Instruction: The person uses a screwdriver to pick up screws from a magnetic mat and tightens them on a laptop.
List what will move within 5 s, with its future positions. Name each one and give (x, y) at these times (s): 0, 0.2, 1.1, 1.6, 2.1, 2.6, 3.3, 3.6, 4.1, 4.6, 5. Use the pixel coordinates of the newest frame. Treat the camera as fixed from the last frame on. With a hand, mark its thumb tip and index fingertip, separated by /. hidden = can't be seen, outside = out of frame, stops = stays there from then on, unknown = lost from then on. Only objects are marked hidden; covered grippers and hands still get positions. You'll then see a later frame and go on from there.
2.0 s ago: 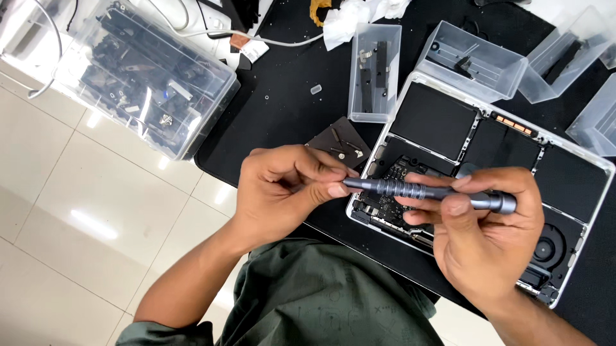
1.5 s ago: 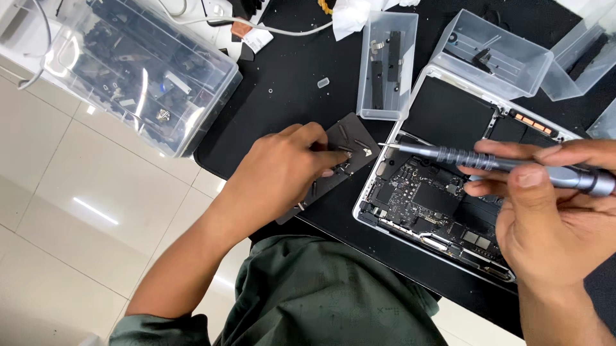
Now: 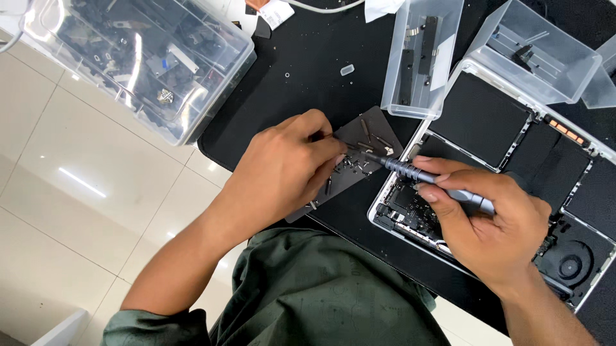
silver-blue precision screwdriver: (433, 180) (438, 177) (456, 180) (454, 179) (450, 179) (450, 180) (470, 200) (488, 291) (474, 279) (479, 291) (449, 304)
tiny screw: hidden hidden hidden hidden hidden hidden (336, 169) (374, 226) (370, 212) (376, 216) (374, 211)
left hand: (331, 153)/(338, 156) (332, 159)/(337, 161) (324, 148)/(320, 147) (317, 138)/(320, 135) (307, 144)/(325, 140) (317, 119)/(329, 115) (339, 161)/(337, 162) (365, 216)/(365, 225) (369, 215)/(374, 216) (373, 216)/(382, 215) (371, 206)/(376, 209)
right hand: (418, 188)/(439, 186) (425, 184)/(449, 182) (447, 182)/(472, 181) (448, 180)/(471, 180) (444, 182)/(465, 179) (443, 182)/(463, 177) (471, 205)/(503, 208) (512, 333)/(559, 345) (497, 308)/(502, 282) (492, 332)/(487, 278) (467, 304)/(460, 279)

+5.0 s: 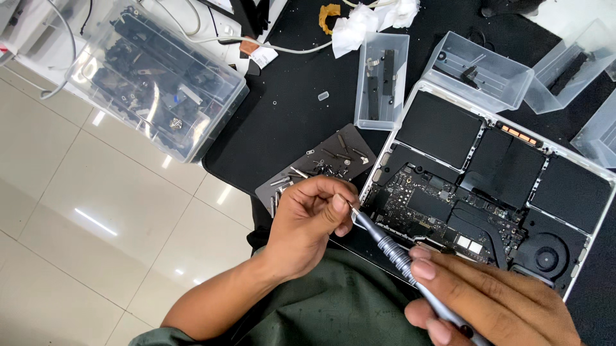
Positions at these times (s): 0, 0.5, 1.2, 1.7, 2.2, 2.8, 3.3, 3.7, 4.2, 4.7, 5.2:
silver-blue precision screwdriver: (416, 280) (430, 291) (462, 272) (450, 269) (431, 298) (433, 310) (435, 308) (434, 310) (435, 313) (437, 314) (442, 307)
tiny screw: (350, 206) (351, 213) (356, 217) (348, 226) (309, 234) (339, 246) (342, 247) (346, 249) (344, 248) (346, 250) (349, 243)
left hand: (347, 201)/(352, 204) (350, 210)/(356, 211) (353, 217)/(357, 214) (340, 221)/(344, 225) (301, 221)/(308, 227) (334, 242)/(343, 241) (339, 242)/(346, 240) (342, 241)/(346, 239) (342, 242)/(345, 239) (341, 243)/(347, 241) (343, 243)/(347, 236)
right hand: (434, 280)/(421, 255) (427, 317)/(426, 259) (492, 301)/(484, 244) (447, 292)/(492, 289) outside/(432, 285) outside/(437, 284) outside/(440, 285) outside/(439, 292) (442, 342)/(443, 284) (439, 344)/(448, 286) (449, 338)/(443, 273)

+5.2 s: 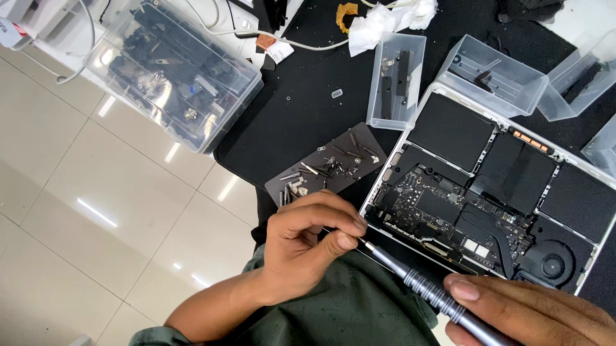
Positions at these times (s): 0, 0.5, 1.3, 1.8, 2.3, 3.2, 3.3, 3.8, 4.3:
silver-blue precision screwdriver: (449, 307) (496, 246) (470, 239) (464, 237) (461, 236) (429, 225) (433, 224) (430, 226) (436, 225)
tiny screw: (359, 238) (409, 212) hidden hidden hidden hidden hidden hidden hidden
left hand: (355, 237)/(359, 231) (369, 240)/(371, 231) (395, 243)/(390, 212) stops
right hand: (454, 338)/(452, 272) (492, 257)/(486, 242) (463, 252)/(501, 239) (455, 247)/(492, 233) (455, 246)/(492, 232) (426, 241)/(431, 226) (414, 236)/(439, 215) (420, 243)/(424, 225) (408, 239)/(442, 211)

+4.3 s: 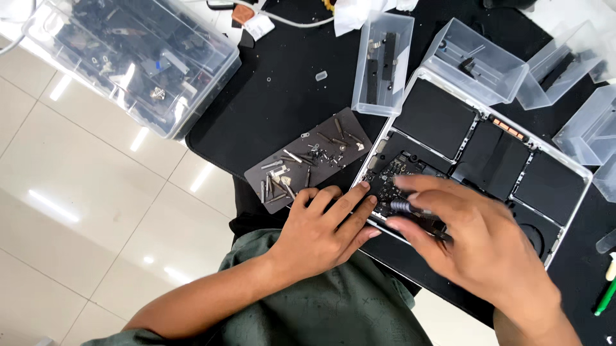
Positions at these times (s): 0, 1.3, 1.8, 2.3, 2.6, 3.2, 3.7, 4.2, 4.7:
silver-blue precision screwdriver: (420, 210) (412, 208) (417, 209) (396, 200) (369, 191) (366, 187) stops
left hand: (378, 230)/(374, 197) (378, 231)/(371, 198) (375, 242)/(367, 201) (324, 195)/(310, 168) (318, 191)/(303, 171) (314, 184)/(305, 166) (305, 170)/(310, 163) (299, 168)/(301, 161) (305, 171)/(309, 159)
right hand: (391, 226)/(426, 197) (403, 222)/(411, 209) (405, 219)/(410, 205) (391, 218)/(419, 207) (364, 196)/(382, 216) (359, 194)/(370, 211) (359, 192)/(374, 211) stops

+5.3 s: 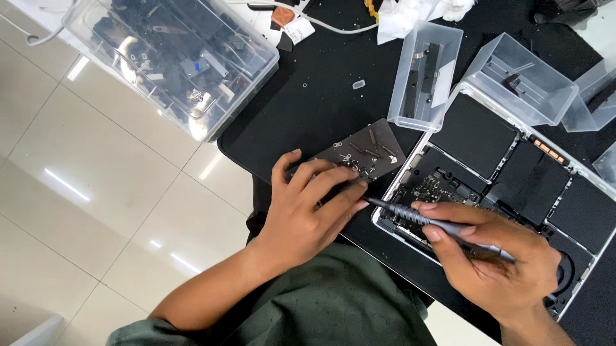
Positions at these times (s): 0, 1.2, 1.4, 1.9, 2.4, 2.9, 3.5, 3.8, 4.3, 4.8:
silver-blue precision screwdriver: (433, 223) (456, 265) (459, 268) (473, 266) (477, 269) (472, 267) (474, 206) (463, 202) (458, 204) (449, 206)
tiny screw: (364, 198) (374, 230) (376, 233) (377, 240) (377, 247) (380, 243) (408, 194) hidden hidden hidden
left hand: (364, 197)/(362, 183) (374, 227)/(371, 227) (373, 228)/(370, 227) (379, 240)/(372, 237) (378, 249)/(373, 247) (379, 243)/(381, 244) (401, 260)/(389, 233) (410, 259)/(395, 211) (407, 252)/(396, 208) (407, 250)/(395, 207)
right hand: (430, 230)/(453, 231) (465, 289)/(498, 276) (499, 309)/(481, 293) (466, 271)/(530, 275) (473, 266)/(542, 270) (463, 276)/(509, 272) (466, 217)/(510, 191) (451, 206)/(476, 185) (446, 209)/(475, 188) (425, 224)/(444, 195)

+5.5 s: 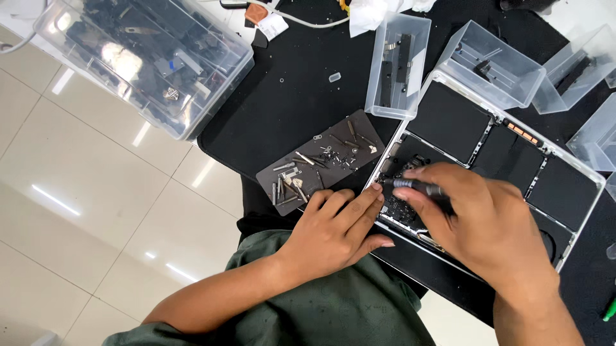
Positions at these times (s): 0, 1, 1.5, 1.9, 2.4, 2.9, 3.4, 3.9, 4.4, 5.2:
silver-blue precision screwdriver: (424, 187) (421, 188) (422, 183) (424, 181) (421, 187) (434, 192) (407, 173) (409, 168) (409, 168) (433, 207)
left hand: (394, 241)/(380, 199) (397, 243)/(379, 199) (397, 242)/(380, 198) (398, 244)/(381, 197) (398, 243)/(382, 197) (346, 194)/(325, 162) (339, 190)/(318, 159) (331, 178)/(321, 157) (329, 171)/(325, 154) (348, 183)/(346, 180)
right hand: (407, 199)/(416, 177) (408, 200)/(415, 171) (414, 197)/(430, 170) (411, 191)/(422, 165) (413, 199)/(420, 186) (418, 195)/(422, 196) (396, 178)/(427, 172) (397, 174)/(427, 166) (394, 174)/(424, 163) (426, 219)/(463, 200)

